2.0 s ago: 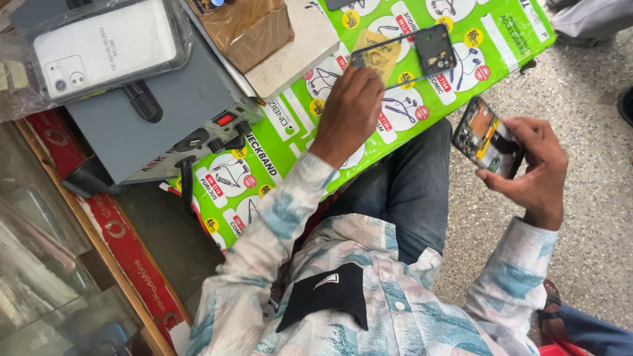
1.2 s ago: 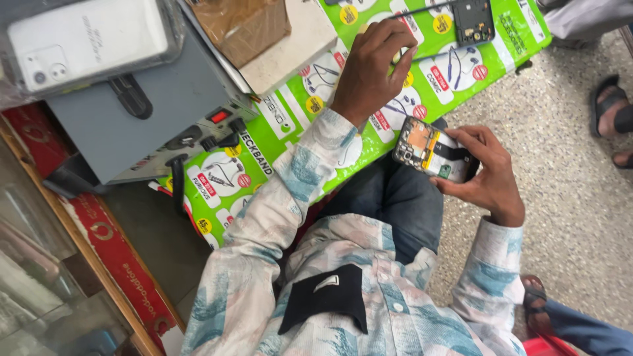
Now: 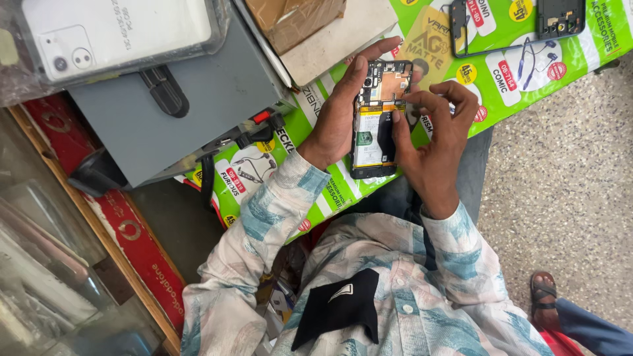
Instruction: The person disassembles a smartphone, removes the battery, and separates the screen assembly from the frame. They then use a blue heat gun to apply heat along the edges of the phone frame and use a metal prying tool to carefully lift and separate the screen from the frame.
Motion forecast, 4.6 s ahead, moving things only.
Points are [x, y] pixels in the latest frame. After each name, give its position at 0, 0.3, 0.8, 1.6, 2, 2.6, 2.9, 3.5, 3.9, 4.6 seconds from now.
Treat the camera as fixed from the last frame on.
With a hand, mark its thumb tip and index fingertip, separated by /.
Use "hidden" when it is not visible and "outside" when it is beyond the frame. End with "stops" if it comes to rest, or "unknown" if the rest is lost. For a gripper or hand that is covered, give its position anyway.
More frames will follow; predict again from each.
smartphone chassis with circuit board: [381, 117] [383, 118] [383, 122] [383, 122] [382, 122] [379, 129] [379, 126] [374, 118] [394, 155] [404, 278]
white phone battery with yellow edges: [374, 136] [375, 139] [374, 143] [375, 144] [373, 144] [370, 150] [372, 148] [374, 139] [394, 166] hidden
left hand: [356, 60]/[395, 45] [360, 59]/[403, 48] [362, 63]/[407, 54] [363, 63]/[407, 60] [362, 64]/[405, 63] [361, 67]/[401, 72] [361, 66]/[403, 70] [341, 77]/[382, 75] [389, 110]/[409, 108] [459, 229]/[459, 231]
right hand: [405, 119]/[416, 105] [398, 112]/[408, 102] [399, 117]/[414, 107] [391, 116]/[400, 111] [395, 119]/[400, 107] [389, 123]/[397, 114] [399, 129]/[404, 128] [366, 163]/[382, 143] [403, 179]/[405, 178] [411, 275]/[415, 284]

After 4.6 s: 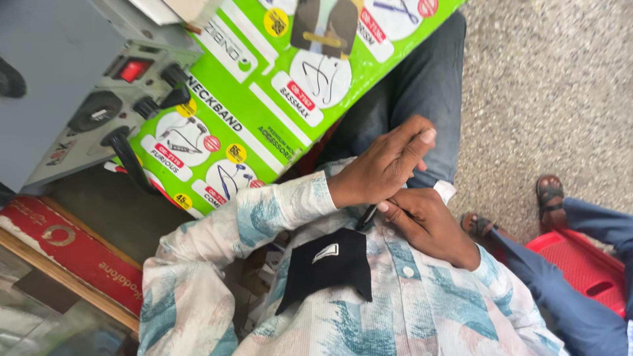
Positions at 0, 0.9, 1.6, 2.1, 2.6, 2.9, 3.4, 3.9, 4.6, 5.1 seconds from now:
smartphone chassis with circuit board: [372, 213] [394, 164] [361, 116] [316, 44] [308, 43] [308, 41] [313, 46] [311, 26] outside outside
white phone battery with yellow edges: hidden [529, 154] outside outside stops
phone screen panel with flex cable: hidden hidden hidden hidden hidden hidden hidden [320, 29] outside [313, 22]
left hand: [427, 140]/[431, 142] [389, 92]/[420, 127] [330, 9]/[384, 35] outside outside outside outside outside outside outside
right hand: [380, 208]/[388, 214] [567, 167]/[555, 150] outside [318, 16]/outside [307, 23]/outside [314, 28]/[323, 9] [315, 38]/[325, 20] [323, 120]/[346, 66] [397, 34]/[330, 15] [393, 50]/[321, 31]

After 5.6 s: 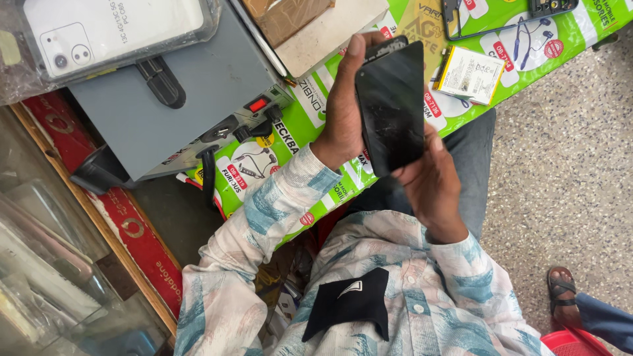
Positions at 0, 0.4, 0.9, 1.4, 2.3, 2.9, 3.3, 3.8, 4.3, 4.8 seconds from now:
smartphone chassis with circuit board: [384, 49] [379, 96] [370, 92] [374, 97] [379, 102] [380, 95] [379, 97] [381, 94] [375, 94] [372, 89]
phone screen panel with flex cable: [392, 111] [418, 115] [484, 187] [490, 193] [496, 187] [534, 137] [526, 114] [475, 113] [447, 116] [424, 121]
left hand: [353, 44]/[387, 46] [342, 68]/[371, 49] [299, 47]/[348, 44] [304, 45]/[351, 47] [310, 68]/[355, 60] [315, 52]/[362, 49] [314, 60]/[360, 51] [319, 57]/[359, 49] [322, 59]/[355, 52] [326, 69]/[357, 61]
right hand: [438, 134]/[405, 121] [377, 160]/[424, 105] [411, 180]/[463, 142] [424, 193]/[469, 155] [440, 190]/[478, 148] [555, 178]/[495, 132] [541, 166]/[487, 131] [439, 164]/[445, 125] [407, 183]/[433, 121] [392, 193]/[433, 115]

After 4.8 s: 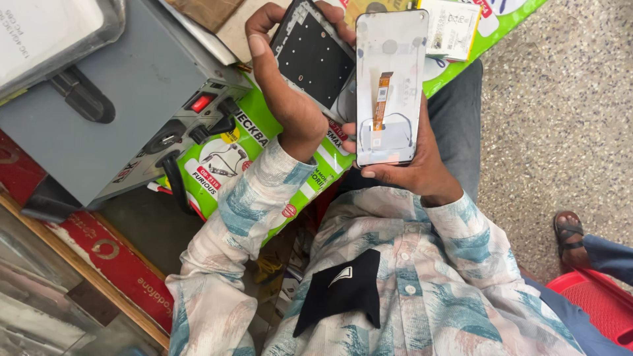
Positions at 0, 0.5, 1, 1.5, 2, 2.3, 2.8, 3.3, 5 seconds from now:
smartphone chassis with circuit board: [316, 61] [314, 65] [316, 67] [315, 62] [319, 61] [321, 67] [326, 70] [324, 75] [351, 76]
phone screen panel with flex cable: [390, 88] [394, 91] [385, 97] [380, 97] [384, 93] [386, 93] [391, 93] [459, 37] outside
left hand: [257, 45]/[294, 29] [243, 53]/[291, 29] [254, 53]/[295, 30] [255, 44]/[301, 26] [259, 49]/[302, 30] [263, 56]/[302, 32] [272, 72]/[308, 35] [252, 38]/[294, 19] outside/[351, 8]
right hand: [366, 171]/[399, 79] [365, 169]/[383, 99] [360, 174]/[371, 109] [358, 177]/[370, 104] [357, 168]/[368, 108] [358, 165]/[364, 112] [360, 161]/[352, 125] [422, 126]/[423, 63] outside

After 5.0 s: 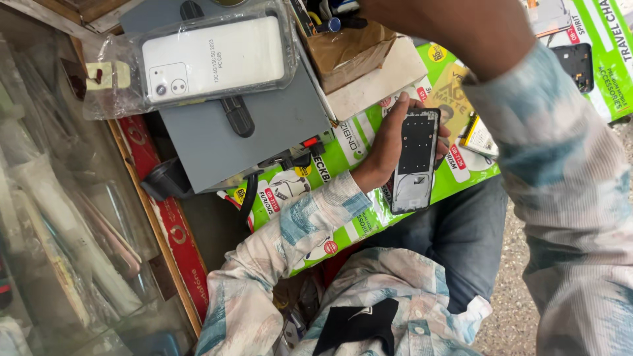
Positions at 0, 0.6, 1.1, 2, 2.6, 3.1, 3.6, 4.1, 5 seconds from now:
smartphone chassis with circuit board: [415, 160] [417, 162] [417, 160] [398, 132] [395, 129] [393, 146] [411, 150] [406, 150] [404, 151]
blue handheld electric tool: hidden hidden [502, 204] [406, 228] stops
left hand: [402, 96]/[427, 116] [392, 101]/[426, 115] [384, 102]/[419, 115] [344, 109]/[355, 113] [346, 111]/[358, 113] [375, 135]/[428, 135] [385, 149]/[445, 148] [381, 150]/[444, 146] [366, 148]/[439, 143]
right hand: [406, 10]/[409, 10] [457, 107]/[469, 84] [471, 221]/[480, 181] [412, 228]/[389, 204] [402, 220]/[387, 194] [399, 223]/[383, 198] stops

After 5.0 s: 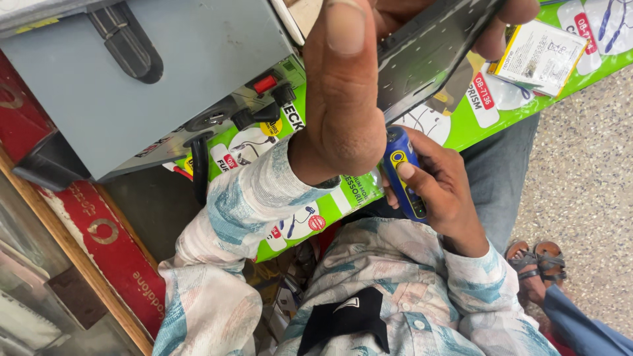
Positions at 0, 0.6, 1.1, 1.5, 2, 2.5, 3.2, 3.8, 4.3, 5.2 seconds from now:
smartphone chassis with circuit board: [435, 51] [447, 61] [437, 57] [402, 49] [384, 48] [431, 55] [406, 52] [421, 54] [391, 61] [375, 98]
blue handheld electric tool: [404, 173] [414, 169] [411, 168] [408, 168] [401, 173] [401, 172] [415, 165] [416, 167] [416, 169] [405, 190]
left hand: [364, 41]/[493, 36] [346, 41]/[481, 38] [361, 33]/[469, 24] [364, 24]/[457, 9] [361, 23]/outside [356, 34]/[429, 22] [360, 36]/outside [369, 19]/[436, 38] [362, 15]/[402, 17] [385, 9]/[415, 27]
right hand: [406, 167]/[382, 141] [422, 159]/[394, 135] [418, 160]/[393, 132] [414, 158]/[392, 129] [400, 171]/[381, 136] [398, 167]/[380, 138] [421, 154]/[397, 131] [423, 153]/[398, 134] [422, 157]/[395, 139] [400, 195]/[380, 165]

